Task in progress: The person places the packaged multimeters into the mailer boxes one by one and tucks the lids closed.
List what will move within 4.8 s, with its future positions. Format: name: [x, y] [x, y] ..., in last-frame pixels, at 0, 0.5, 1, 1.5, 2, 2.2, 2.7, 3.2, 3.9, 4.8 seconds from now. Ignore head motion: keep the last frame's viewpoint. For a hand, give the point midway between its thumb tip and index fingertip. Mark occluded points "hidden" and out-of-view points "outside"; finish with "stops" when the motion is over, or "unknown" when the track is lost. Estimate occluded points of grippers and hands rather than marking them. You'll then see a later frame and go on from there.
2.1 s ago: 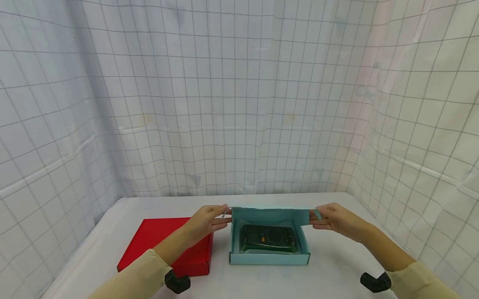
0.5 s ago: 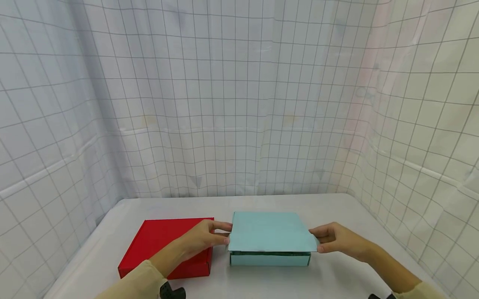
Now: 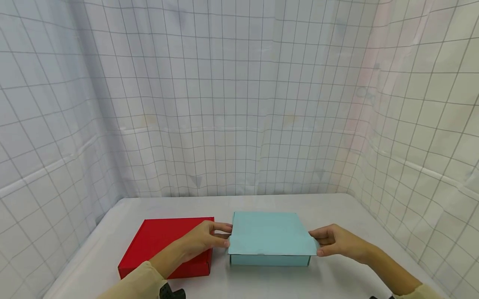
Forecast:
left hand: [225, 234] [225, 236] [224, 243] [221, 247] [224, 258] [224, 260] [224, 263] [224, 263] [224, 264] [228, 251]
right hand: [303, 243] [303, 243] [300, 238] [281, 240] [275, 243] [276, 245] [276, 249] stops

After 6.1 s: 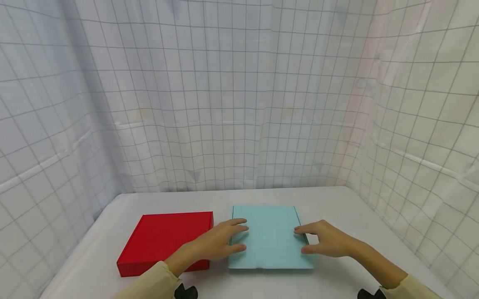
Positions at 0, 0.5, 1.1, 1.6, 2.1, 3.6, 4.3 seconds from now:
left hand: [240, 238] [241, 245] [240, 245] [241, 245] [241, 245] [237, 246] [237, 249]
right hand: [289, 240] [300, 245] [305, 256] [303, 257] [303, 260] [287, 244] [286, 249]

